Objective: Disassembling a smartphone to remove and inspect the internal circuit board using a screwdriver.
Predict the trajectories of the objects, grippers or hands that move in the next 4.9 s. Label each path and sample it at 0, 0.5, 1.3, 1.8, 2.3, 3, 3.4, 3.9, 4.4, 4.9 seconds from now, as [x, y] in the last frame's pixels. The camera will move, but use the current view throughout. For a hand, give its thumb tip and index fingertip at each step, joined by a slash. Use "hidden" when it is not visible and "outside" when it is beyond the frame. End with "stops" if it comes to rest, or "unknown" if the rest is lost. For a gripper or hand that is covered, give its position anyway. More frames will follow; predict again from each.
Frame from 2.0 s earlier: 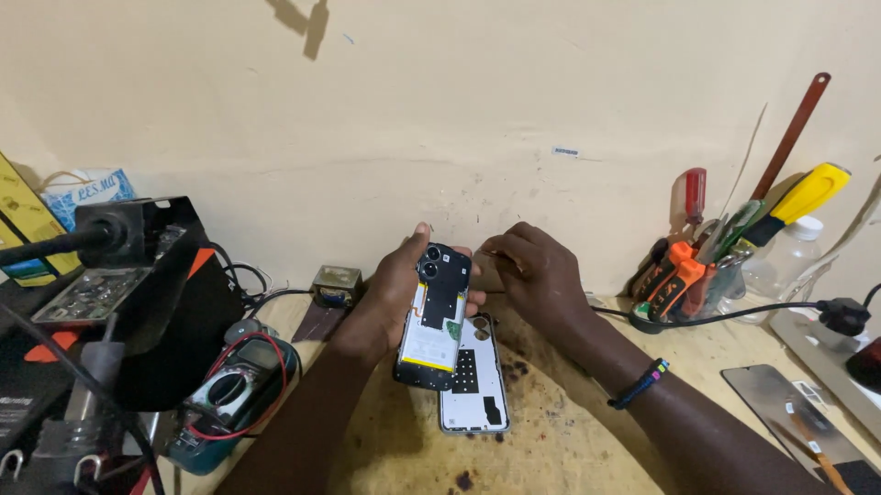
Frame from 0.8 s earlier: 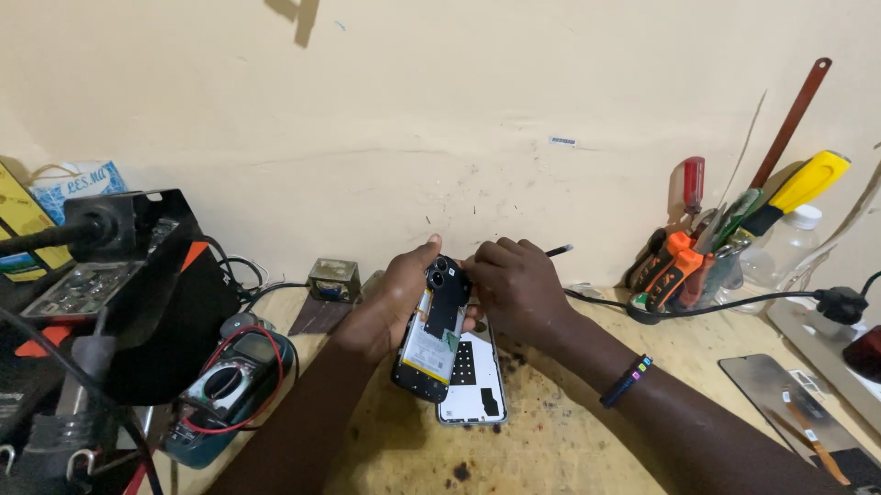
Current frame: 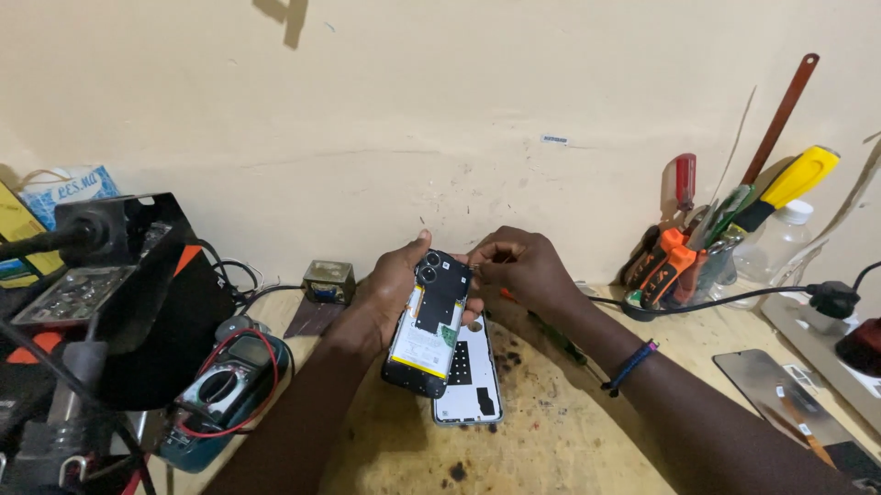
opened smartphone with yellow-edged battery: [428, 323] [428, 320] [429, 328] [435, 314] [429, 297] [430, 295] [433, 296] [436, 296] [439, 300] [441, 302]
black motherboard cover with camera lenses: [440, 282] [439, 279] [441, 286] [444, 271] [426, 257] [427, 254] [431, 255] [431, 255] [430, 260] [431, 262]
metal tweezers: [485, 264] [523, 257] [522, 259] [481, 245] [464, 267] stops
small orange flex cable: [414, 307] [415, 304] [418, 312] [418, 299] [408, 291] [409, 288] [414, 289] [418, 291] stops
left hand: [430, 237]/[474, 263] [423, 235]/[472, 259] [437, 240]/[473, 267] [421, 230]/[474, 252] [388, 214]/[445, 220] [389, 208]/[444, 214] [393, 209]/[445, 212] [394, 212]/[445, 212] [384, 224]/[441, 221] [392, 224]/[446, 224]
right hand: [476, 272]/[467, 265] [477, 266]/[475, 259] [469, 276]/[468, 274] [479, 250]/[471, 242] [470, 275]/[465, 268] [470, 277]/[464, 273] [468, 279]/[463, 278] [463, 277]/[455, 275] stops

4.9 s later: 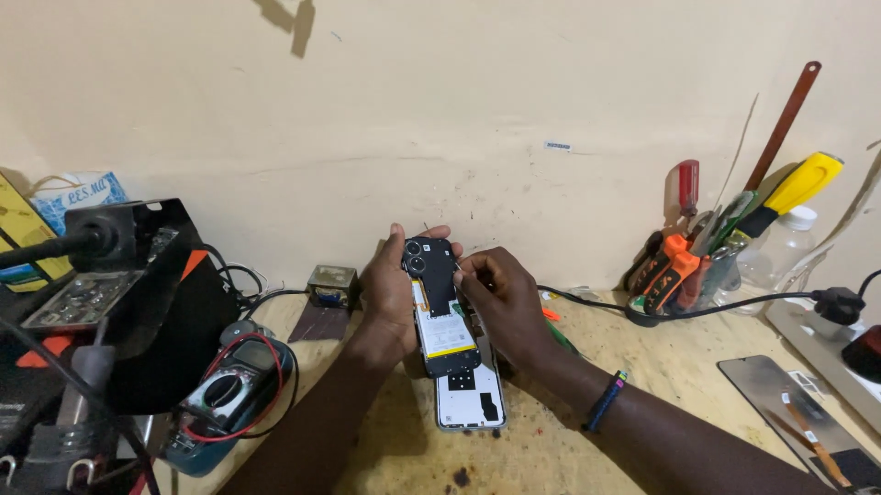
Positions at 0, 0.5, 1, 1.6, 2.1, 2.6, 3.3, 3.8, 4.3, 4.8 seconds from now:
black motherboard cover with camera lenses: [432, 267] [435, 265] [444, 269] [473, 259] [524, 287] [520, 381] stops
metal tweezers: [461, 274] [477, 287] [493, 300] [517, 291] [588, 303] [585, 329] [582, 356] hidden hidden hidden
green precision screwdriver: [562, 340] [562, 340] [562, 340] [562, 340] [562, 340] [562, 340] [574, 350] [573, 340] [573, 326] [573, 326]
left hand: [394, 229]/[447, 229] [397, 224]/[446, 228] [408, 225]/[455, 232] [414, 225]/[463, 231] [399, 220]/[454, 226] [395, 213]/[455, 214] [394, 213]/[451, 213] [403, 213]/[453, 212] [412, 222]/[463, 222] [418, 220]/[463, 217]
right hand: [462, 276]/[459, 275] [463, 275]/[459, 273] [463, 259]/[465, 267] [485, 237]/[480, 236] [522, 255]/[499, 241] [546, 336]/[537, 338] [545, 322]/[545, 321] [442, 273]/[437, 266] [441, 281]/[435, 277] [444, 277]/[435, 276]

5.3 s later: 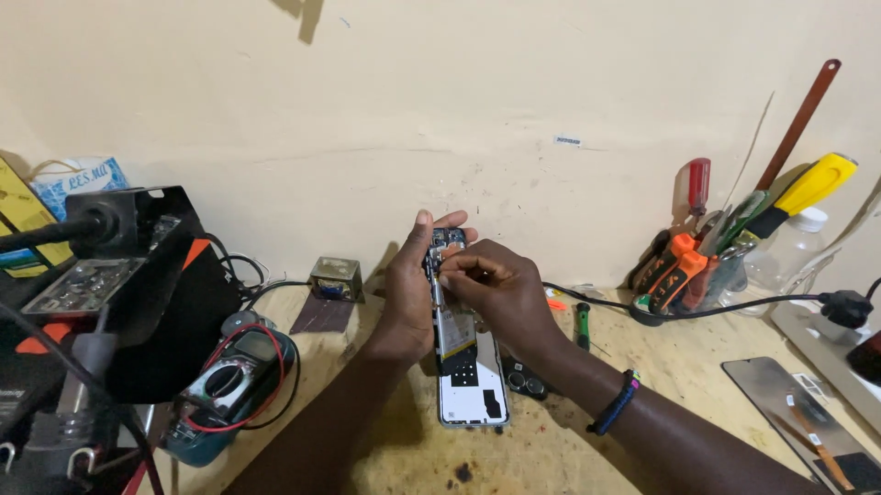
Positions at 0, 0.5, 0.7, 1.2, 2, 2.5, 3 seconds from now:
opened smartphone with yellow-edged battery: [453, 304] [453, 305] [454, 304] [439, 294] [416, 280] [435, 295] [425, 282]
small orange flex cable: [442, 298] [442, 300] [443, 300] [463, 303] [483, 361] stops
left hand: [420, 214]/[465, 212] [424, 214]/[468, 215] [422, 214]/[468, 217] [396, 211]/[447, 214] [373, 198]/[427, 198] [395, 211]/[451, 212] [375, 205]/[428, 204]
right hand: [444, 274]/[440, 269] [448, 285]/[444, 276] [447, 286]/[445, 278] [464, 299]/[459, 288] [477, 306]/[466, 303] [464, 271]/[460, 267] [449, 293]/[457, 301]

